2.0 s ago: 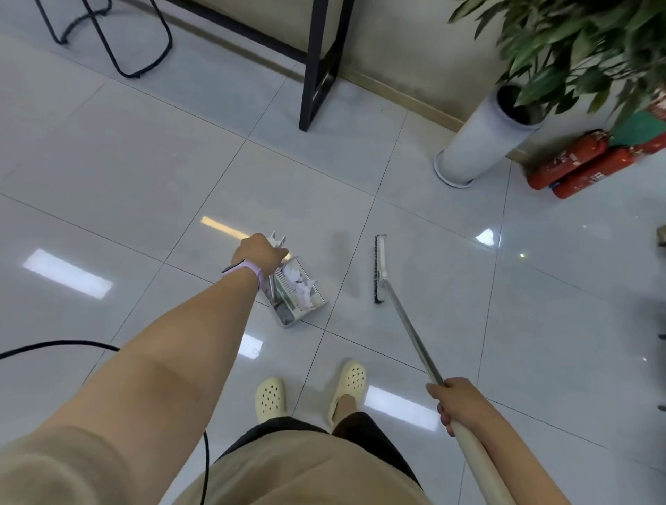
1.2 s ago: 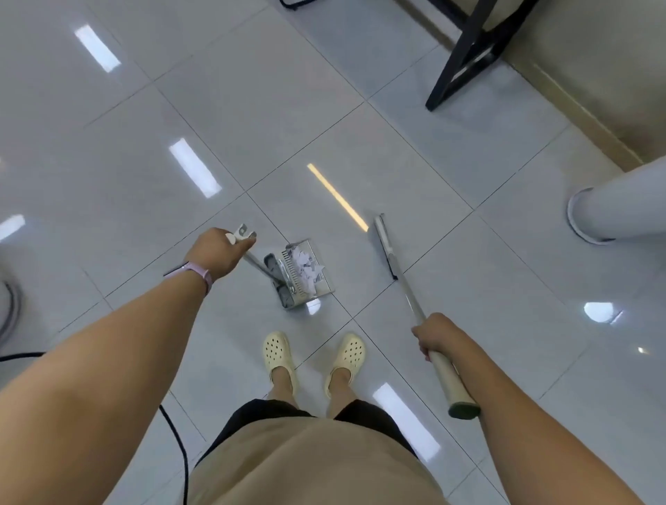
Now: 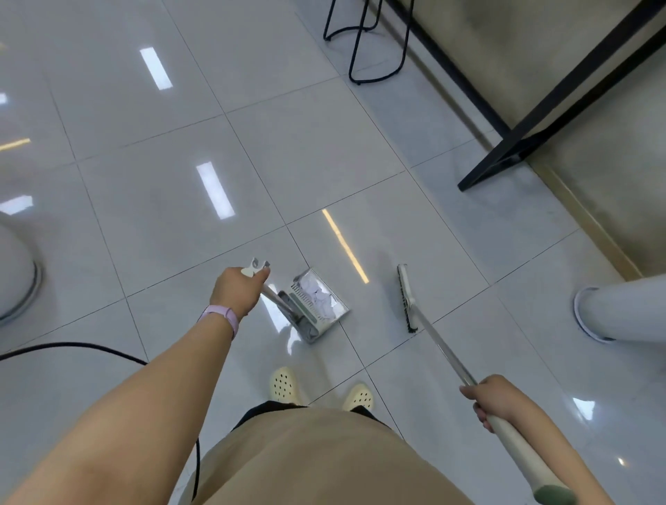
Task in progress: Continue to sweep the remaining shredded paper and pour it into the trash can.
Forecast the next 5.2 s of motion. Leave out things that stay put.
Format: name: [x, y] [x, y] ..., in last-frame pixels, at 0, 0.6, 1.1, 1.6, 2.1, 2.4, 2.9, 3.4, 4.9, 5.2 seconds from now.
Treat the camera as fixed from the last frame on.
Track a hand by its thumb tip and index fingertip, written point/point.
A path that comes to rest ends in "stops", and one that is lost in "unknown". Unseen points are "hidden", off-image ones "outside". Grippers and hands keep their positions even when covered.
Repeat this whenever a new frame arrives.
long-handled white and green dustpan: [313, 305] [194, 199] [170, 78] outside outside outside outside outside outside outside
broom with metal shaft and green-tipped handle: [450, 354] [363, 245] [285, 107] outside outside outside outside outside outside outside
pile of white shredded paper: [321, 299] [198, 190] [174, 72] outside outside outside outside outside outside outside
left hand: [268, 268]/[258, 289] [155, 197]/[157, 218] [119, 97]/[120, 122] outside outside outside outside outside outside outside
right hand: [467, 397]/[479, 405] [378, 280]/[385, 287] [297, 131]/[301, 133] [182, 10]/[185, 9] outside outside outside outside outside outside

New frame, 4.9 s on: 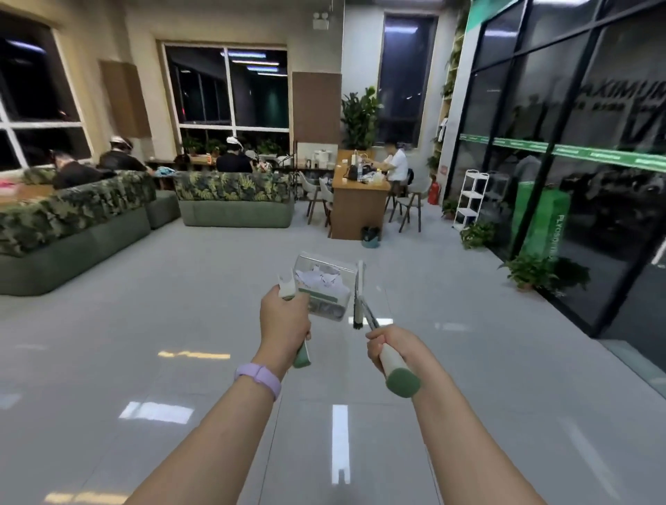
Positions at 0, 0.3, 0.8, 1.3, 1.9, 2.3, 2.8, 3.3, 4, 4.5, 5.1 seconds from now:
long-handled white and green dustpan: [323, 286] [329, 198] [342, 191] [374, 189] [375, 178] [384, 179] [389, 174] [390, 174] [399, 174] stops
broom with metal shaft and green-tipped handle: [370, 317] [362, 225] [360, 198] [388, 189] [389, 180] [396, 183] [401, 179] [404, 181] [411, 183] stops
pile of white shredded paper: [323, 279] [329, 194] [342, 188] [374, 187] [375, 176] [384, 178] [390, 173] [390, 175] [401, 175] [405, 178] [368, 233]
left hand: [301, 299]/[300, 301] [314, 210]/[314, 208] [337, 196]/[339, 193] [365, 187]/[365, 185] [370, 178]/[370, 176] [379, 179]/[380, 178] [384, 173]/[385, 173] [387, 174]/[388, 173] [403, 177]/[402, 178] stops
right hand: [367, 342]/[375, 338] [368, 237]/[377, 233] [362, 205]/[366, 201] [389, 194]/[391, 191] [391, 184]/[393, 182] [398, 187]/[400, 184] [403, 182]/[406, 179] [404, 184]/[405, 182] [412, 186]/[413, 183] stops

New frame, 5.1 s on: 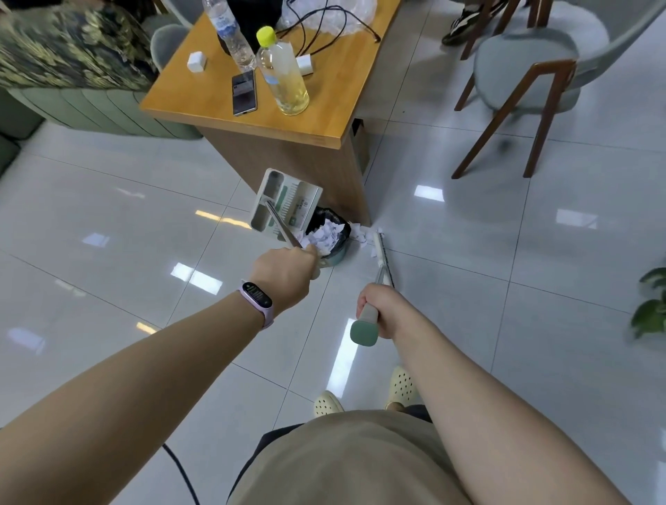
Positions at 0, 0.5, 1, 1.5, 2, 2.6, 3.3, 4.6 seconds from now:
long-handled white and green dustpan: [285, 205] [253, 215] [218, 280] [238, 283] [178, 319] [84, 427] [164, 439] [293, 250]
broom with metal shaft and green-tipped handle: [381, 275] [349, 287] [328, 275] [306, 263] [246, 297] [145, 379] [172, 360] [322, 210]
small trash can with black liner: [326, 237] [326, 237] [326, 237] [326, 237] [197, 279] [89, 382] [182, 389] [182, 389]
pile of white shredded paper: [325, 236] [325, 236] [325, 236] [325, 236] [199, 281] [91, 384] [179, 393] [179, 393]
left hand: [298, 264]/[307, 253] [252, 264]/[261, 249] [195, 295]/[201, 297] [216, 292]/[222, 288] [157, 335]/[161, 328] [53, 458]/[57, 454] [106, 483]/[102, 492] [275, 259]/[277, 260]
right hand: [367, 308]/[362, 305] [346, 317]/[344, 313] [325, 313]/[316, 315] [317, 294]/[313, 297] [262, 330]/[254, 334] [167, 404]/[157, 410] [192, 382]/[186, 384] [338, 223]/[336, 221]

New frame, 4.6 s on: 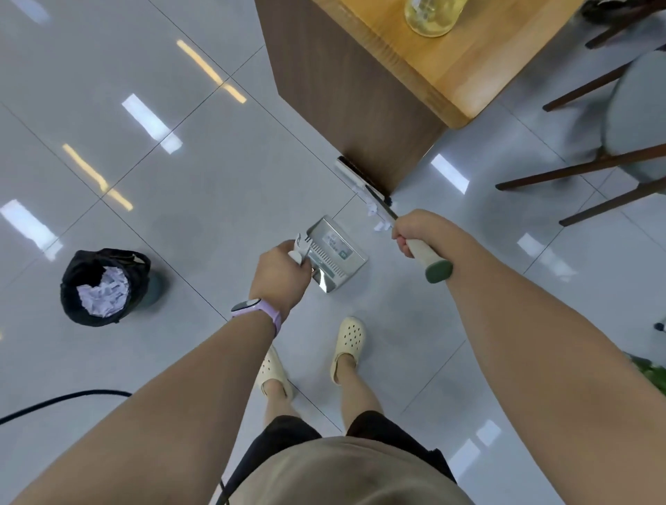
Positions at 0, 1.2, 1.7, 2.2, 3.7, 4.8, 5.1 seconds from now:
long-handled white and green dustpan: [332, 253] [331, 264] [334, 273] [315, 297] [195, 337] [111, 343] [124, 342]
broom with metal shaft and green-tipped handle: [387, 209] [389, 308] [424, 320] [400, 298] [283, 326] [220, 331] [235, 350]
left hand: [303, 255]/[305, 257] [305, 255]/[305, 264] [300, 268]/[299, 276] [283, 305]/[288, 302] [151, 357]/[146, 375] [95, 367]/[102, 360] [96, 351]/[104, 349]
right hand: [401, 239]/[398, 233] [405, 358]/[403, 355] [442, 383]/[446, 377] [406, 346]/[402, 347] [319, 382]/[319, 385] [258, 379]/[263, 391] [291, 393]/[290, 387]

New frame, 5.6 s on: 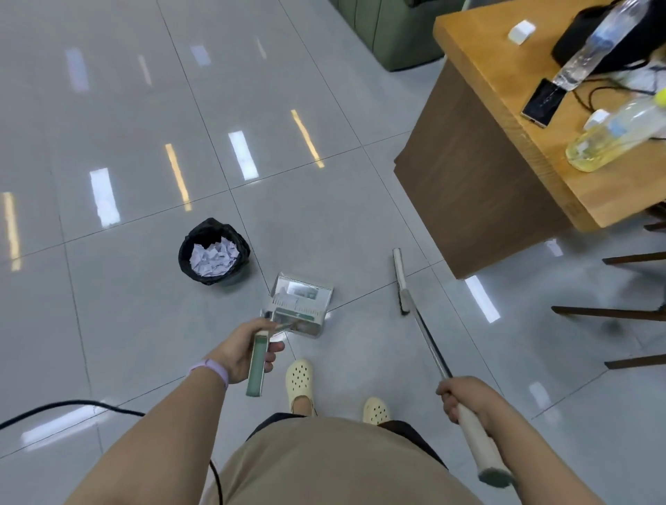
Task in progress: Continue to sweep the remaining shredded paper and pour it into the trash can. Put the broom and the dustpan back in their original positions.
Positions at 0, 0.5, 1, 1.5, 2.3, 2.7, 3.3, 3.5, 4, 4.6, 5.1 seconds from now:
long-handled white and green dustpan: [300, 305] [299, 320] [218, 267] [178, 247] [163, 225] [154, 233] [292, 256] [314, 273] [336, 275] [335, 283] [334, 283]
broom with metal shaft and green-tipped handle: [431, 345] [425, 356] [386, 333] [349, 312] [328, 354] [309, 342] [343, 280] [355, 272] [354, 254] [337, 264] [342, 259]
left hand: [281, 329]/[280, 332] [292, 419]/[297, 418] [211, 428]/[222, 434] [242, 392]/[227, 385] [216, 400]/[205, 388] [158, 407]/[144, 397] [207, 355]/[209, 373] [258, 301]/[282, 324] [352, 268]/[362, 282] [350, 266]/[344, 278] [341, 246]/[343, 262]
right hand: [441, 401]/[443, 395] [463, 413]/[465, 410] [433, 398]/[435, 392] [386, 381]/[388, 378] [353, 424]/[351, 420] [329, 417]/[331, 414] [344, 356]/[335, 355] [360, 338]/[350, 334] [376, 274]/[369, 275] [348, 275]/[339, 273] [342, 244]/[336, 251]

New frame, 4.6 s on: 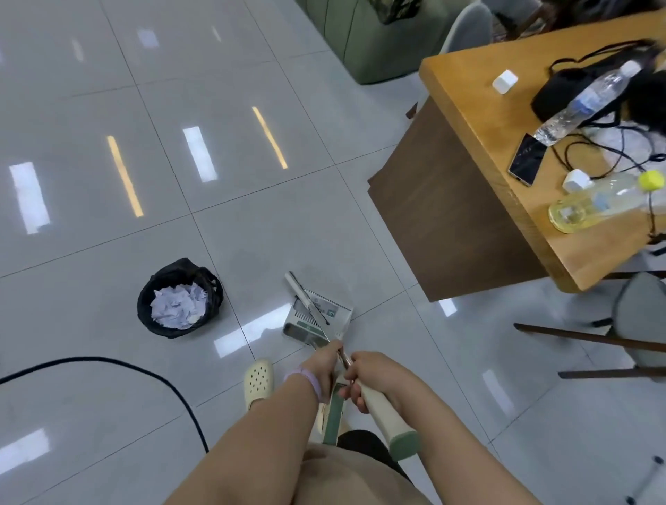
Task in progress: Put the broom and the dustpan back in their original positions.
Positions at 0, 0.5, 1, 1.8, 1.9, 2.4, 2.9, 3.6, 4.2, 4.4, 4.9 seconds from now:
long-handled white and green dustpan: [316, 321] [315, 321] [311, 323] [302, 333] stops
broom with metal shaft and green-tipped handle: [331, 337] [336, 333] [347, 328] [359, 327] stops
small trash can with black liner: [180, 299] [180, 299] [180, 299] [180, 299] [180, 299] [180, 299] [180, 299] [190, 294] [185, 281] [168, 259] [124, 235]
pile of white shredded paper: [179, 305] [179, 305] [179, 305] [179, 305] [179, 305] [179, 305] [179, 305] [183, 303] [174, 288] [150, 270] [75, 242]
left hand: [348, 349]/[344, 368] [337, 324]/[342, 350] [356, 348]/[360, 356] [251, 372]/[252, 329] [230, 360]/[231, 318] [97, 320]/[103, 277] [122, 317]/[128, 289] [146, 308]/[148, 309] [128, 288]/[135, 285] [83, 270]/[96, 266] outside
right hand: [353, 378]/[342, 375] [345, 342]/[338, 349] [382, 336]/[370, 332] [292, 423]/[304, 374] [279, 420]/[292, 372] [192, 379]/[214, 343] [197, 327]/[205, 305] [205, 316]/[205, 315] [206, 295]/[208, 299] [193, 283]/[193, 290] [161, 278]/[150, 296]

